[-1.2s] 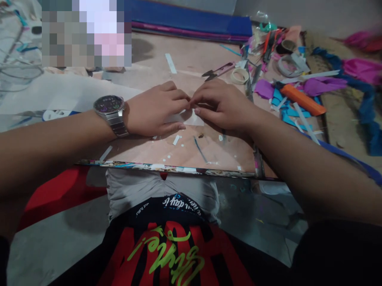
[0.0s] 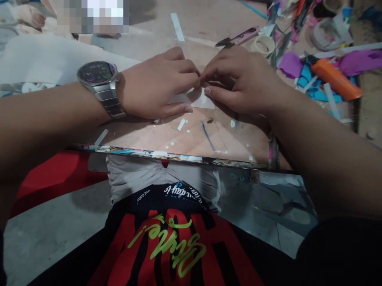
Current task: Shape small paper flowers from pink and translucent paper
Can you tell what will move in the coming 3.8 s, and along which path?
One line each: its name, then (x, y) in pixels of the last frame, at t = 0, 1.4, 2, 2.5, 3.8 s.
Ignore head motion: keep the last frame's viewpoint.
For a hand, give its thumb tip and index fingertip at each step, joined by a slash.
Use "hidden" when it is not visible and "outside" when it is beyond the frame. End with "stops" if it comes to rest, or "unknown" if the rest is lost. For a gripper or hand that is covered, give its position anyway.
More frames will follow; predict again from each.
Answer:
translucent white paper strip: (82, 58) (82, 57) (83, 57) (83, 57) (192, 98)

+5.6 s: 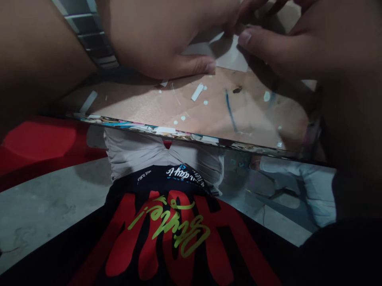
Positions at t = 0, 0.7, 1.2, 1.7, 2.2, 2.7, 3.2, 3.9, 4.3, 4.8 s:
translucent white paper strip: (221, 52) outside outside outside outside outside outside outside outside outside
left hand: (216, 67)/(231, 33) (218, 64)/(235, 47) (216, 66)/(225, 41) (210, 49)/(227, 46) (217, 44)/(223, 43) (206, 42)/(209, 45) (222, 26)/(224, 32) (215, 41)/(221, 33) (220, 36)/(227, 23) (214, 40)/(224, 18)

